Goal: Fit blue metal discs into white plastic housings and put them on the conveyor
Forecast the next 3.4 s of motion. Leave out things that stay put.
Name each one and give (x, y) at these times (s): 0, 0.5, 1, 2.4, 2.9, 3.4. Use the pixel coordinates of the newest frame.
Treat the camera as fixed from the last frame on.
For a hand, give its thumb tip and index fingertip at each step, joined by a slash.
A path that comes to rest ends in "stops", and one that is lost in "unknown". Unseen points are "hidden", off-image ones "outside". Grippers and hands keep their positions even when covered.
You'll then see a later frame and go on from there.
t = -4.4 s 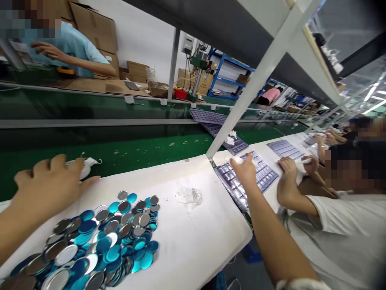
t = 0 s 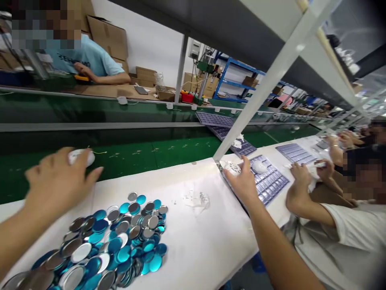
white plastic housing: (233, 168) (105, 227) (121, 233) hidden (91, 167) (53, 176)
white plastic housing: hidden hidden hidden hidden (234, 168) (107, 242)
right hand: (221, 171)/(237, 156) (169, 210)/(161, 210) (150, 246)/(144, 239) (181, 227)/(178, 194) (228, 169)/(239, 156) (156, 222)/(143, 221)

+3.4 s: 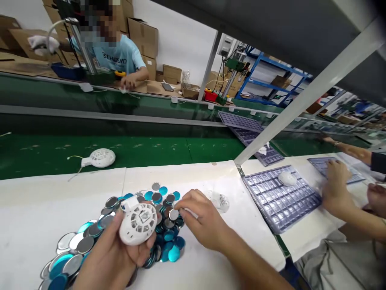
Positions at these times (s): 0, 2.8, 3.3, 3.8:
white plastic housing: (138, 224) (164, 215) (146, 216) (111, 160)
white plastic housing: (287, 178) hidden (250, 198) (193, 204)
blue metal disc: (174, 214) (154, 218) hidden hidden
left hand: (134, 209)/(149, 204) (154, 201)/(173, 198) (156, 222)/(152, 194) (126, 158)/(112, 143)

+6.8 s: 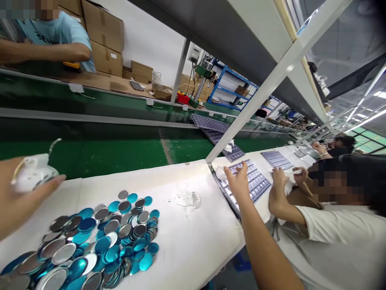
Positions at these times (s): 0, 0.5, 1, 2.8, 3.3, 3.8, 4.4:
white plastic housing: (223, 173) (162, 213) (111, 234) (130, 254) outside hidden hidden
white plastic housing: hidden hidden hidden (222, 174) (222, 174) (188, 195) (105, 233)
blue metal disc: hidden hidden (156, 221) (136, 274) hidden hidden hidden
right hand: (225, 166)/(240, 161) (166, 224)/(185, 178) (159, 219)/(156, 221) (141, 282)/(139, 221) (228, 170)/(241, 165) (182, 204)/(200, 167) (154, 206)/(154, 206)

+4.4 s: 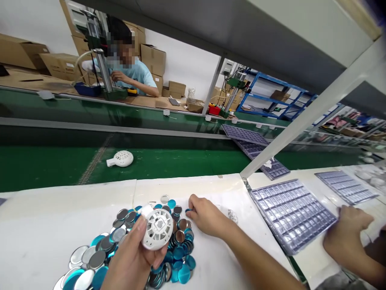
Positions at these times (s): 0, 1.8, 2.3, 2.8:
white plastic housing: (158, 229) (164, 257) (119, 176) (119, 171)
blue metal disc: (188, 212) (165, 274) hidden hidden
pile of blue and silver discs: (133, 246) (133, 246) (119, 263) (130, 257)
left hand: (151, 214)/(165, 216) (159, 256)/(162, 227) (122, 196)/(118, 171) outside/(114, 247)
right hand: (191, 213)/(191, 212) (174, 281)/(164, 228) outside/(167, 223) outside/(146, 239)

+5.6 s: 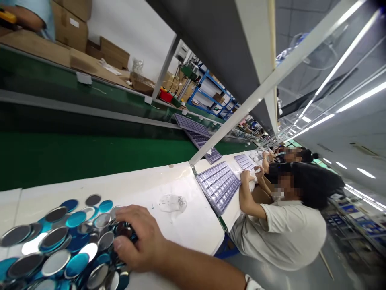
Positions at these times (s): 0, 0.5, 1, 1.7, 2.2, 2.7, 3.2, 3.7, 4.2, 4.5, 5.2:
white plastic housing: hidden hidden hidden hidden hidden (199, 175) outside outside outside outside outside
blue metal disc: hidden hidden hidden hidden hidden hidden hidden (104, 194) outside outside outside
right hand: (117, 245)/(116, 218) (120, 230)/(115, 218) (146, 214)/(136, 216) (223, 186)/(221, 184) (223, 164)/(226, 163) (191, 184)/(213, 155) (98, 204)/(80, 204) (94, 197)/(99, 194) outside outside (35, 289)/(60, 250)

